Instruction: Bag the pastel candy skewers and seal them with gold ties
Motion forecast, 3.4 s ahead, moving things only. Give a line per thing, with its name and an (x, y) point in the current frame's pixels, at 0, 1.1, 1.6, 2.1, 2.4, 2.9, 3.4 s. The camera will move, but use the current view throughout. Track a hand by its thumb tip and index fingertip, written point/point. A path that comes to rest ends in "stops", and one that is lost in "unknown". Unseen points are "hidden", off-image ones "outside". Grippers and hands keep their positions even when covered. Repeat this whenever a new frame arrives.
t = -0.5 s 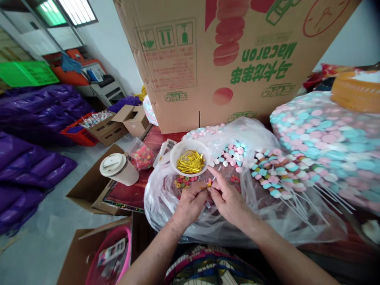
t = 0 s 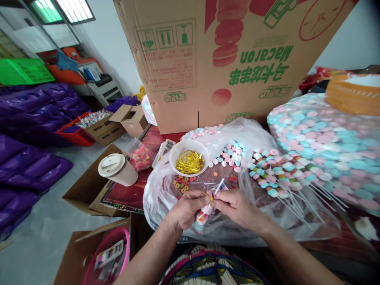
pastel candy skewer in a clear wrapper: (206, 210) (226, 181) (282, 206) hidden hidden hidden hidden
clear printed candy bag: hidden (234, 193) (234, 193) (221, 197) (216, 197) (227, 192) (243, 187)
right hand: (210, 202)/(209, 207) (224, 198)/(226, 213) (286, 209)/(282, 204) (357, 239)/(340, 226) (219, 181)/(217, 185) (231, 186)/(226, 177) (243, 195)/(242, 199)

